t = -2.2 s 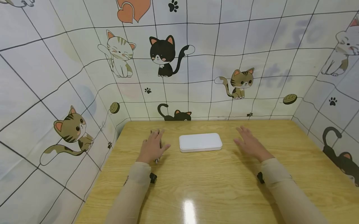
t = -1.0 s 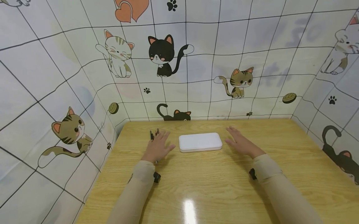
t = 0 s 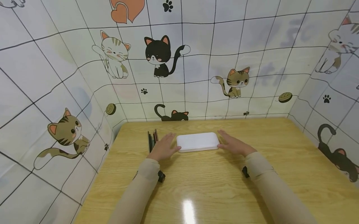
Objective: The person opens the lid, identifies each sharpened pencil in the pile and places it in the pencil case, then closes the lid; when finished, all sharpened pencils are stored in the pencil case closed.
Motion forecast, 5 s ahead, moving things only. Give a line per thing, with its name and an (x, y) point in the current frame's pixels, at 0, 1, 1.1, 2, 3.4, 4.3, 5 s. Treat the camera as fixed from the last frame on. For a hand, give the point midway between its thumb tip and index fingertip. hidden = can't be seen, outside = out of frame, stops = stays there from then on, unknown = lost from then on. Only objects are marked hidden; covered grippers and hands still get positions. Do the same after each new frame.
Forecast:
right hand: (220, 137) (215, 139) (215, 139) (214, 140) stops

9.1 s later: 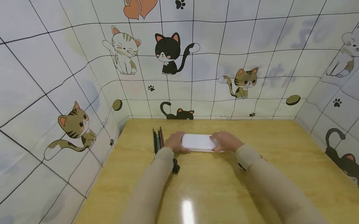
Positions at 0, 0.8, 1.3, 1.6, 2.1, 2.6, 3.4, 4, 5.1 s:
white plastic pencil case: (201, 142) (201, 143) (202, 143) (202, 143) (203, 143) (202, 142) (203, 139) (203, 137) (202, 135)
right hand: (213, 144) (214, 144) (217, 144) (218, 143) (220, 139) (221, 134) (222, 128) (222, 123) (221, 122)

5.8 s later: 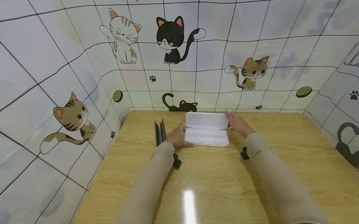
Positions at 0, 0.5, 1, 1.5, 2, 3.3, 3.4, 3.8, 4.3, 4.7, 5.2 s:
left hand: (192, 131) (192, 131) (192, 131) (193, 131) (193, 131) (191, 131) (191, 131) (191, 131) (184, 126) (174, 125) (165, 131)
right hand: (227, 114) (233, 123) (228, 132) (227, 130) (227, 130) (226, 131) stops

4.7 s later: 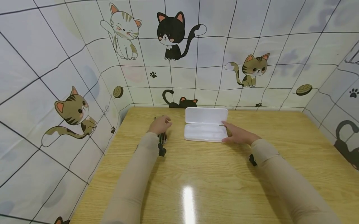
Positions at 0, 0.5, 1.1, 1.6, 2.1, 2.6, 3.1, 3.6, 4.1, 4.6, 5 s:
dark brown pencil: (165, 132) (165, 129) (166, 128) (168, 128) (177, 128) stops
left hand: (174, 122) (165, 127) (165, 130) (168, 130) (175, 126) (170, 127) (171, 125) (170, 126) (171, 125) (168, 123) (172, 124)

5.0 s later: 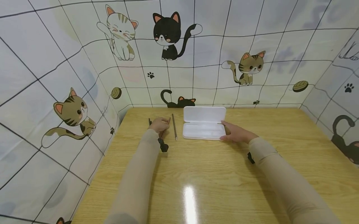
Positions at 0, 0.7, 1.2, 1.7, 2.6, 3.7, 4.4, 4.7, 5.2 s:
red pencil: (165, 129) (165, 128) (167, 123) (168, 121) (172, 117) (186, 115) (194, 115) (196, 117) (202, 119)
left hand: (171, 123) (170, 121) (170, 116) (171, 114) (176, 111) (190, 112) (197, 113) (199, 116) (204, 120)

